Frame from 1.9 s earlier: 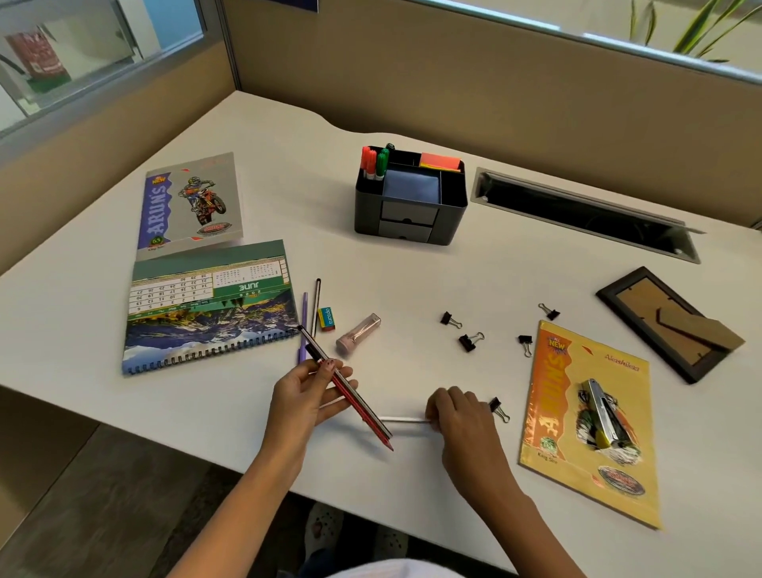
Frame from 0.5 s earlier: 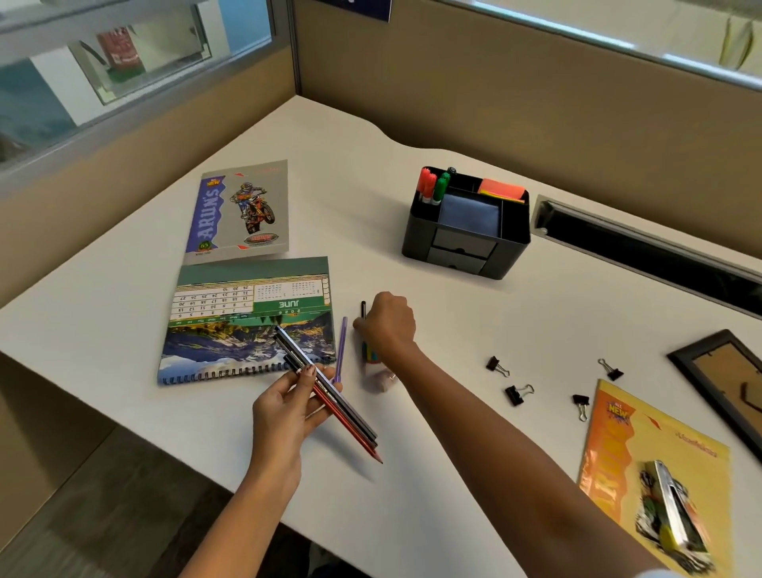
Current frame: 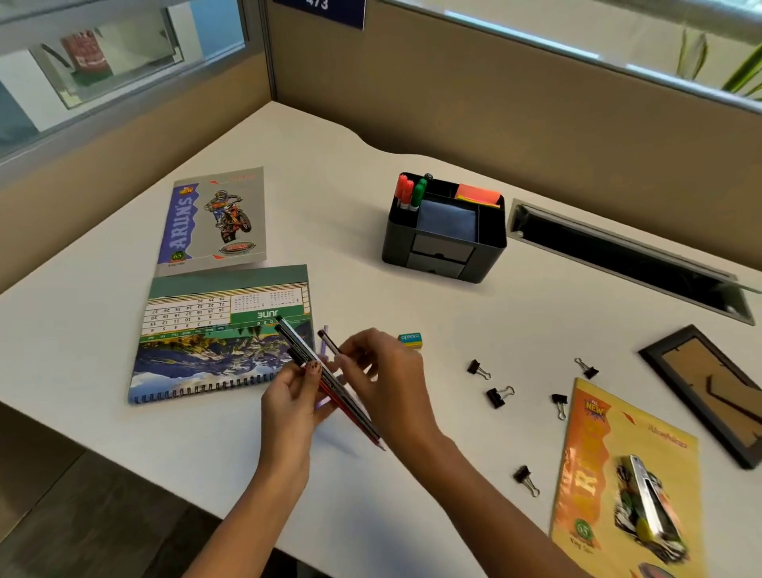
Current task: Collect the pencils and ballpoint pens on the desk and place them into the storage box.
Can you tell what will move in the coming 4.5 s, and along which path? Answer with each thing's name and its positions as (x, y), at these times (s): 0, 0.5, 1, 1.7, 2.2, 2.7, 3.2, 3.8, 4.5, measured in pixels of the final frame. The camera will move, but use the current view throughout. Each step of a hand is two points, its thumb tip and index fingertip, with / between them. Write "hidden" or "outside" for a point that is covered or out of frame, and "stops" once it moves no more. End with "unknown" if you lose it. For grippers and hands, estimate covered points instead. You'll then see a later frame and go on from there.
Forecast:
bunch of red and striped pencils: (330, 383) (339, 379) (398, 405) (440, 416) (432, 393) (414, 375) (457, 294) (459, 289) (427, 184)
left hand: (315, 363)/(325, 352) (350, 369)/(358, 359) (382, 382)/(396, 379) (374, 434)/(392, 431) (427, 421)/(439, 393) (410, 388)/(433, 369) (455, 323)/(467, 310) (448, 299)/(448, 254) (405, 315)/(386, 278)
right hand: (340, 356)/(343, 352) (365, 383)/(358, 376) (405, 403)/(405, 384) (427, 416)/(413, 419) (416, 416)/(404, 387) (403, 431)/(403, 373) (467, 346)/(481, 329) (437, 295)/(436, 290) (416, 187)/(419, 185)

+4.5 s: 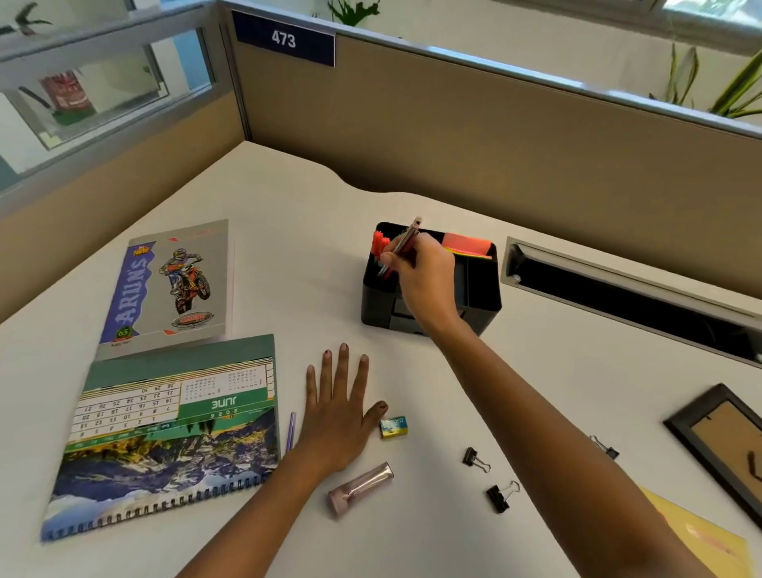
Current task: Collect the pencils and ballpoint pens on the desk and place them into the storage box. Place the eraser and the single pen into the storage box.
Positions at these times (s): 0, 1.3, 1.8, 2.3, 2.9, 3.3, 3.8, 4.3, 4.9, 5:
bunch of red and striped pencils: (401, 245) (375, 245) stops
translucent pink tube: (361, 487) (361, 487) (364, 482) (408, 370) hidden hidden hidden hidden hidden hidden
blue and yellow eraser: (393, 427) (393, 427) (393, 427) (393, 427) (393, 427) (393, 427) (393, 427) (403, 304) (380, 276) hidden
left hand: (382, 403)/(362, 349) (368, 399)/(361, 352) (372, 489)/(370, 456) (380, 406)/(373, 371) (364, 405)/(357, 373) stops
right hand: (388, 250)/(392, 247) (391, 423)/(384, 402) (414, 450)/(405, 419) (418, 365)/(441, 353) (380, 288)/(386, 259) (385, 285)/(388, 277) (387, 441)/(386, 413) (401, 316)/(410, 298) (378, 280)/(374, 265) (376, 279)/(374, 268)

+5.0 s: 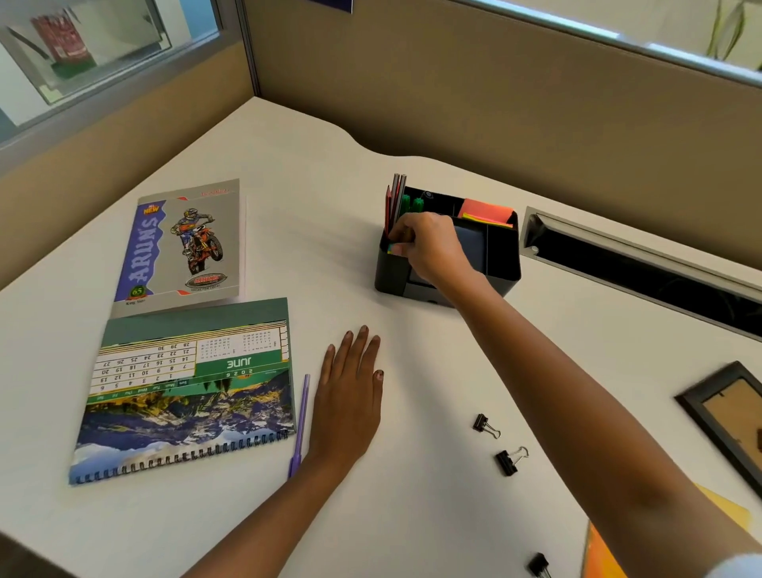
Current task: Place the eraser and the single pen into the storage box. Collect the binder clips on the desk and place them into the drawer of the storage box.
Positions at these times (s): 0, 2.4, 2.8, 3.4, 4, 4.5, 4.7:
purple ballpoint pen: (300, 427) (396, 314) (489, 180) (461, 182) (453, 195) stops
right hand: (394, 245)/(392, 233) (441, 296)/(436, 298) (517, 164)/(514, 167) (462, 178)/(466, 183) (478, 180)/(499, 165) (522, 419)/(525, 411) (530, 529)/(527, 497)

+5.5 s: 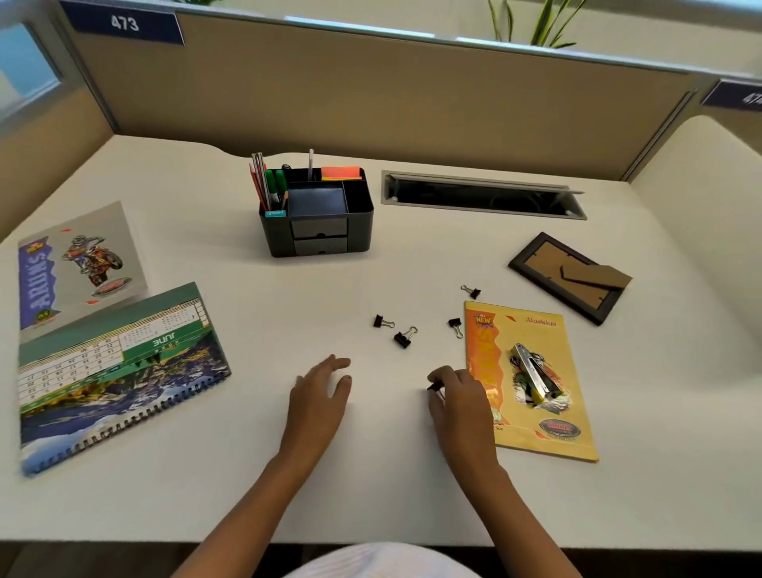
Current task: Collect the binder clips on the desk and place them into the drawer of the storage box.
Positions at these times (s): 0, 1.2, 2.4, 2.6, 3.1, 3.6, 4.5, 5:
black binder clip: (436, 386) (362, 387) hidden hidden hidden hidden hidden hidden
black binder clip: (405, 337) (406, 339) (364, 386) (366, 388) (364, 384) hidden hidden hidden
black binder clip: (455, 327) (455, 327) hidden hidden (438, 323) hidden hidden hidden
left hand: (346, 377)/(350, 361) (351, 378)/(365, 378) (362, 377)/(372, 382) (362, 380)/(375, 384) (358, 375)/(374, 378) (364, 368)/(388, 380) (349, 360)/(361, 359) (352, 343)/(372, 347)
right hand: (434, 397)/(429, 382) (419, 350)/(407, 349) (433, 341)/(425, 320) (457, 337)/(448, 317) (449, 334)/(436, 321) (376, 391)/(367, 392) (387, 329)/(375, 318) (372, 352)/(353, 338)

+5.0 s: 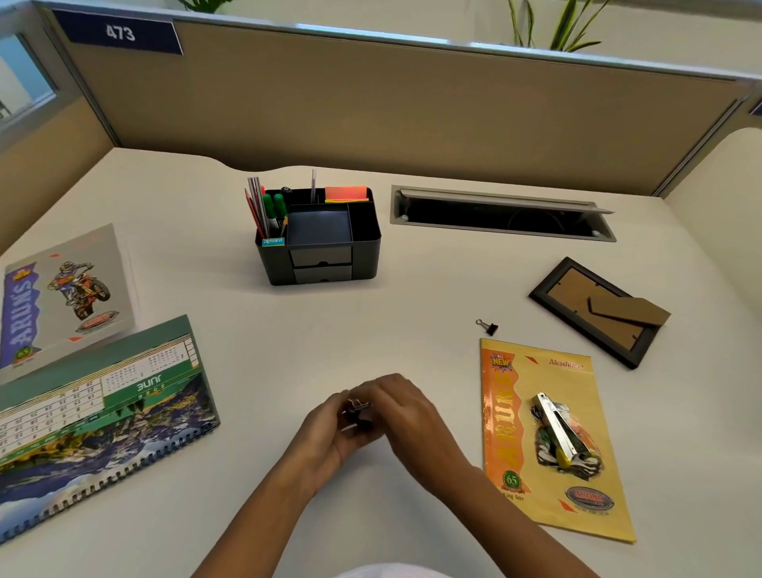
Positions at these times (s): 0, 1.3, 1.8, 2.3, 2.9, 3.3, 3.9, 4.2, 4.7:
clear plastic organizer drawer: (323, 274) (323, 274) (323, 274) (323, 274) (324, 275) (325, 288) (316, 293) stops
left hand: (354, 396)/(376, 403) (366, 384)/(387, 370) (367, 356)/(381, 337) (322, 288)/(323, 262) (327, 306)/(324, 272) (328, 319)/(327, 291) (334, 332)/(323, 305) (333, 336)/(325, 303) (336, 340)/(324, 308)
right hand: (376, 409)/(355, 393) (363, 391)/(362, 385) (370, 362)/(376, 362) (373, 327)/(367, 325) (373, 331)/(362, 322) (395, 295)/(380, 306) (318, 310)/(305, 295) (320, 298)/(307, 291) (318, 302)/(305, 291)

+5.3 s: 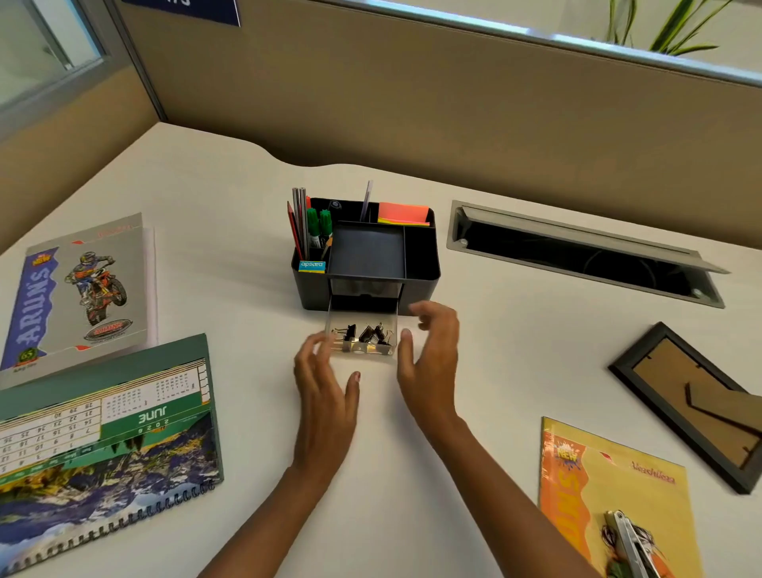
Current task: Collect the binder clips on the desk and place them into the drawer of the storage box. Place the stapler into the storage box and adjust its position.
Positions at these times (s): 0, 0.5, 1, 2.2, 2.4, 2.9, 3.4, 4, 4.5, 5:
clear plastic organizer drawer: (362, 335) (363, 329) (362, 330) (362, 327) (364, 327) (363, 307) stops
left hand: (353, 372)/(334, 333) (344, 334)/(297, 290) (342, 334)/(297, 291) (343, 334)/(297, 292) (345, 334)/(295, 289) (340, 305)/(296, 288) (338, 300)/(299, 296) (351, 351)/(313, 322) (380, 471)/(369, 426) (370, 502)/(368, 454)
right hand: (406, 330)/(414, 306) (377, 335)/(411, 305) (395, 333)/(403, 310) (384, 336)/(419, 303) (386, 337)/(450, 289) (385, 306)/(439, 259) (387, 304)/(433, 261) (401, 350)/(447, 318) (448, 489)/(446, 462) outside/(664, 575)

